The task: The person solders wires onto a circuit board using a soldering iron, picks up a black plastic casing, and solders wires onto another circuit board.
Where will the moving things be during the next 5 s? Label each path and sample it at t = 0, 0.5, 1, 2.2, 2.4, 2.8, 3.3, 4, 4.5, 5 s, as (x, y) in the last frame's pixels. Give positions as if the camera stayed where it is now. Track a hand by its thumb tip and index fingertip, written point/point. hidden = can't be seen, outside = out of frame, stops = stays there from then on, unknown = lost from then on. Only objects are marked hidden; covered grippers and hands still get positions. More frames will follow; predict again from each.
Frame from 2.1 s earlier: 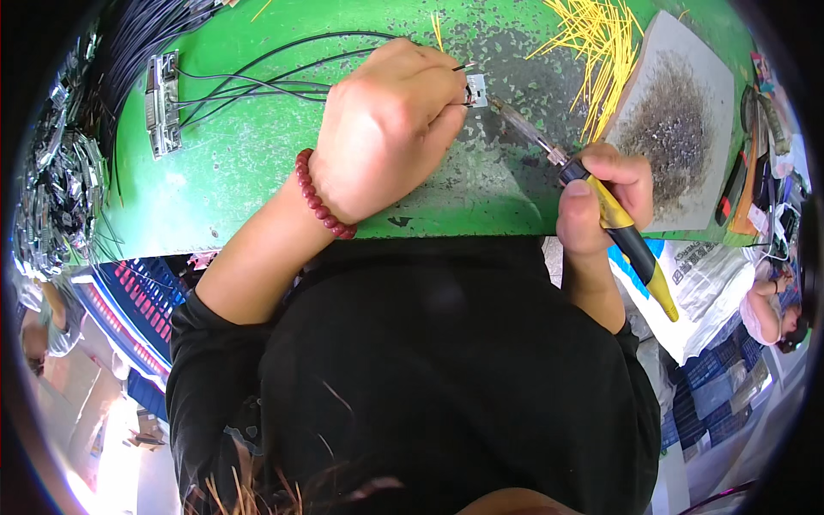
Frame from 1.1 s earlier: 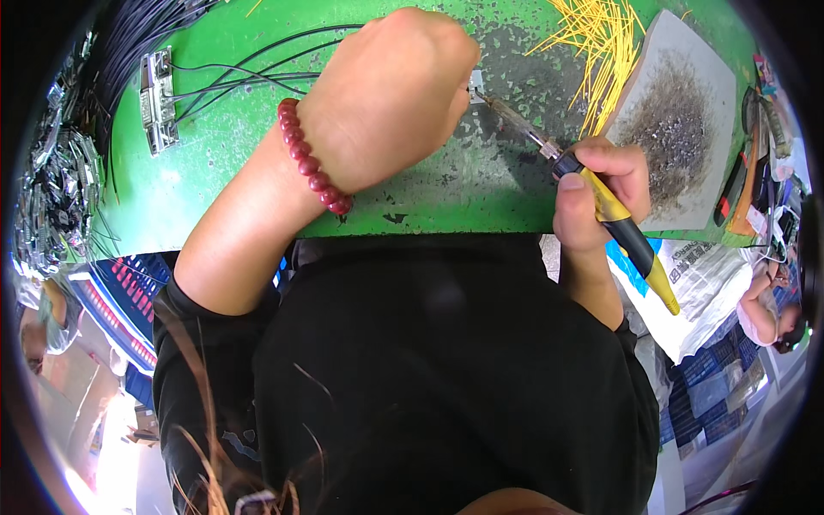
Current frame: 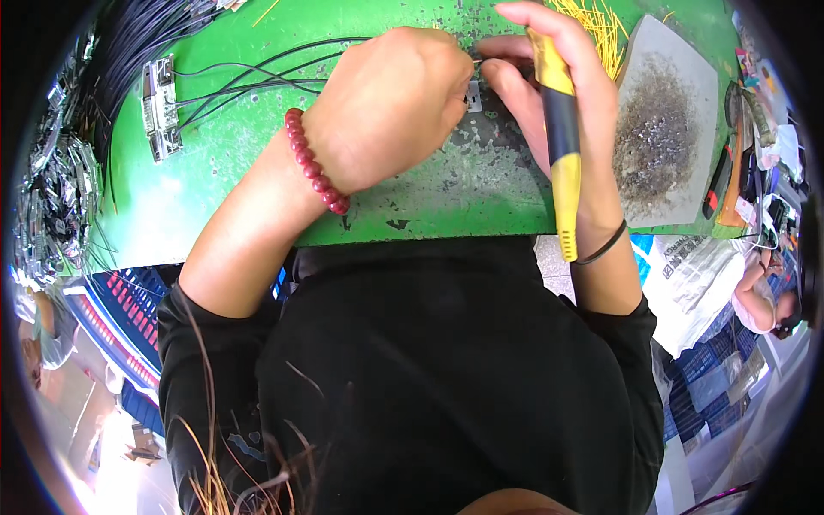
yellow and black soldering iron: (558, 97) (556, 115) (566, 130) (707, 232) (709, 217) (706, 215) (683, 226) (596, 192) (597, 194) (604, 198)
left hand: (446, 95)/(435, 93) (462, 90)/(452, 78) (455, 94)/(447, 83) (431, 99)/(431, 98) (434, 95)/(437, 96) (434, 95)/(436, 95) (449, 91)/(443, 90) stops
right hand: (496, 63)/(508, 8) (497, 85)/(511, 39) (503, 97)/(521, 56) (704, 198)/(705, 185) (704, 176)/(707, 181) (701, 174)/(703, 180) (679, 195)/(682, 187) (555, 170)/(572, 151) (553, 168)/(571, 150) (562, 172)/(578, 153)

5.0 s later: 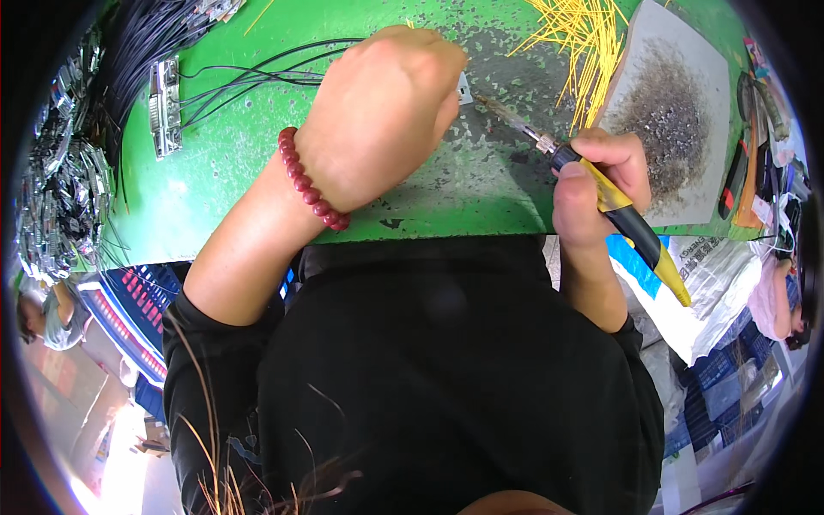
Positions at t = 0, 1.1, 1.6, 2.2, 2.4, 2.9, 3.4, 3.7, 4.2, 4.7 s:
yellow and black soldering iron: (605, 193) (601, 191) (599, 182) (610, 182) (605, 189) (608, 164) (597, 153) (590, 154) hidden (694, 112)
small circuit board with black wires: (463, 89) (463, 93) (462, 86) (459, 80) (466, 94) (470, 109) (470, 109) (470, 109) hidden hidden
left hand: (443, 84)/(432, 83) (437, 86)/(431, 83) (437, 78)/(428, 77) (437, 76)/(422, 75) (440, 93)/(422, 87) outside unknown
right hand: (559, 167)/(577, 146) (555, 164)/(573, 144) (547, 153)/(567, 136) (568, 150)/(586, 134) (563, 164)/(583, 143) (582, 138)/(604, 101) (574, 120)/(583, 94) (566, 111)/(573, 83) unknown

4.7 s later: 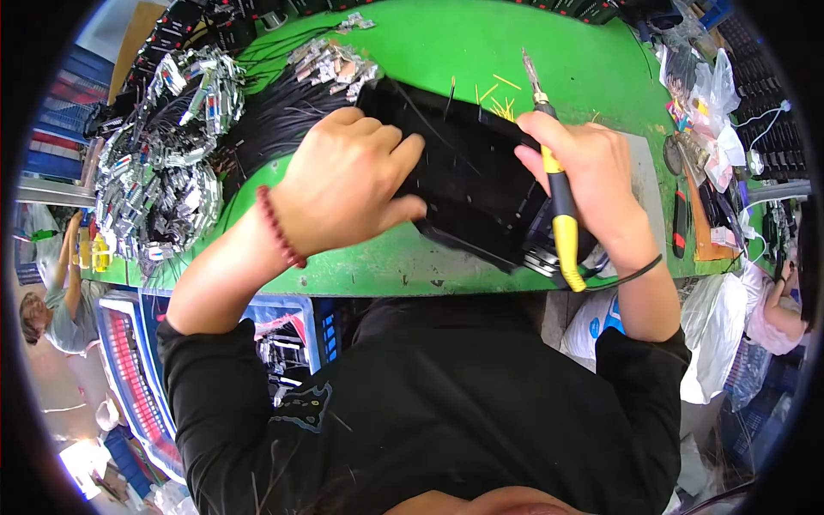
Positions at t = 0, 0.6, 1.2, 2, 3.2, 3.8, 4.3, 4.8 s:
yellow and black soldering iron: (554, 167) (540, 163) (542, 126) (520, 218) (543, 232) (539, 226) (538, 219) (533, 213)
black plastic casing: (470, 174) (474, 200) (474, 171) (439, 143) (441, 154) stops
left hand: (419, 211)/(410, 148) (405, 120)/(410, 121) (359, 78)/(361, 45) (417, 156)/(457, 129) (481, 206)/(476, 205) (479, 210)/(477, 207) stops
right hand: (527, 147)/(531, 132) (504, 157)/(507, 134) (506, 124)/(500, 100) (474, 209)/(491, 182) (506, 217)/(519, 198) (508, 207)/(518, 188) (499, 212)/(509, 183) (494, 210)/(505, 176)

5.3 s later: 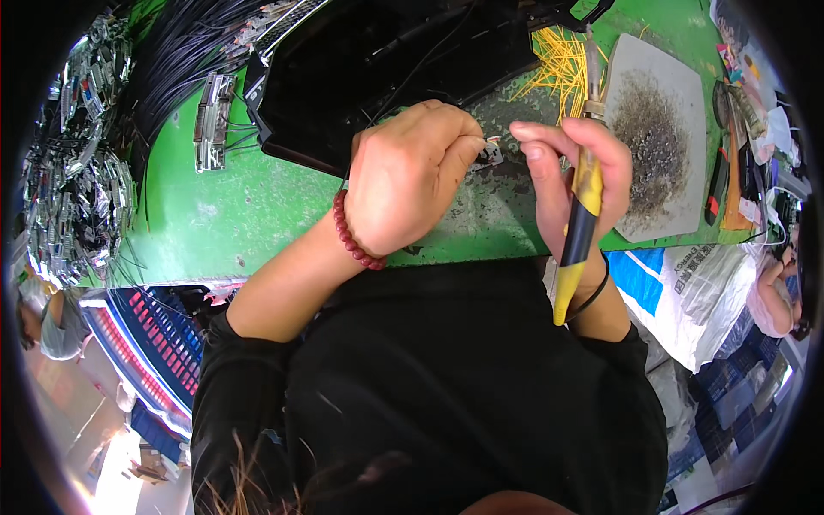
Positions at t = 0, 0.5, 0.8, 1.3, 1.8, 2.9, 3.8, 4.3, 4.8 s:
yellow and black soldering iron: (586, 187) (579, 169) (529, 172) (529, 176) (528, 178) (558, 168) (631, 210) (703, 224) (707, 213)
right hand: (524, 146)/(552, 116) (519, 136)/(529, 104) (496, 169)/(491, 133) (491, 167)/(499, 124) (490, 166)/(497, 123) (504, 151)/(519, 106) (604, 173)/(614, 136) (693, 186)/(700, 185) unknown

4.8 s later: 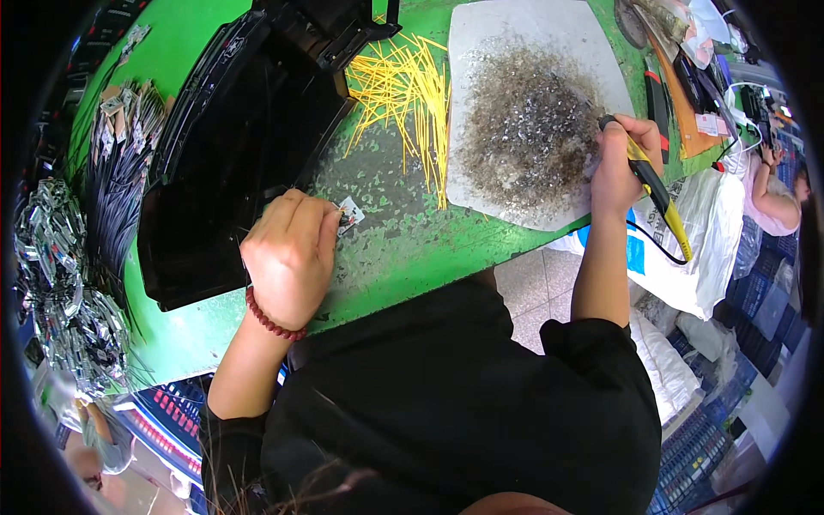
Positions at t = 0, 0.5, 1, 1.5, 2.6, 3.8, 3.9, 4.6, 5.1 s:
yellow and black soldering iron: (644, 158) (643, 144) (641, 144) (487, 233) (477, 236) stops

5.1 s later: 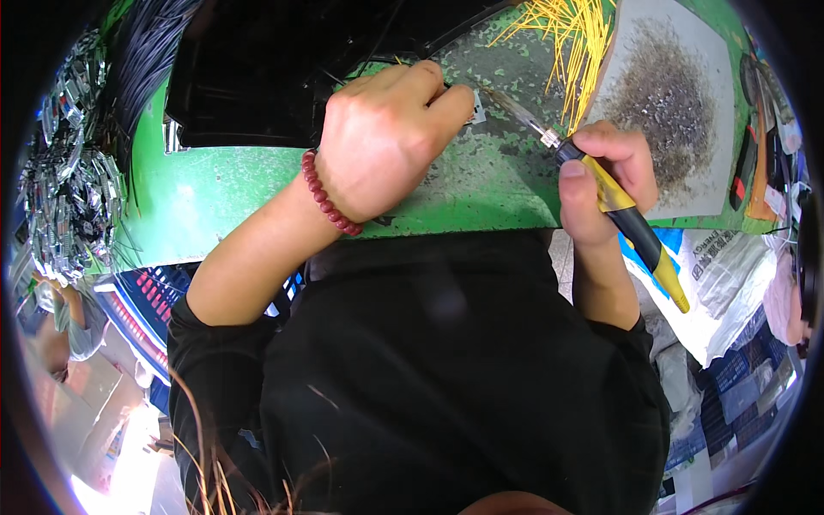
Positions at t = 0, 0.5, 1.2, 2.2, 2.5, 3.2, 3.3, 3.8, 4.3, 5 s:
yellow and black soldering iron: (605, 189) (603, 180) (601, 178) (549, 154) (545, 157) (527, 150) (532, 149) (572, 154) (602, 169) (597, 203)
left hand: (437, 113)/(441, 111) (445, 101)/(445, 98) (451, 103)/(443, 97) (451, 111)/(449, 102) (449, 112)/(444, 103) (442, 119)/(450, 111) (435, 123)/(453, 111) unknown
right hand: (556, 161)/(579, 141) (553, 149)/(579, 125) (548, 143)/(572, 118) (494, 123)/(498, 90) (495, 119)/(494, 93) (480, 125)/(475, 96) (480, 123)/(479, 92) (515, 121)/(530, 82) (570, 163)/(576, 81) (544, 181)/(571, 152)

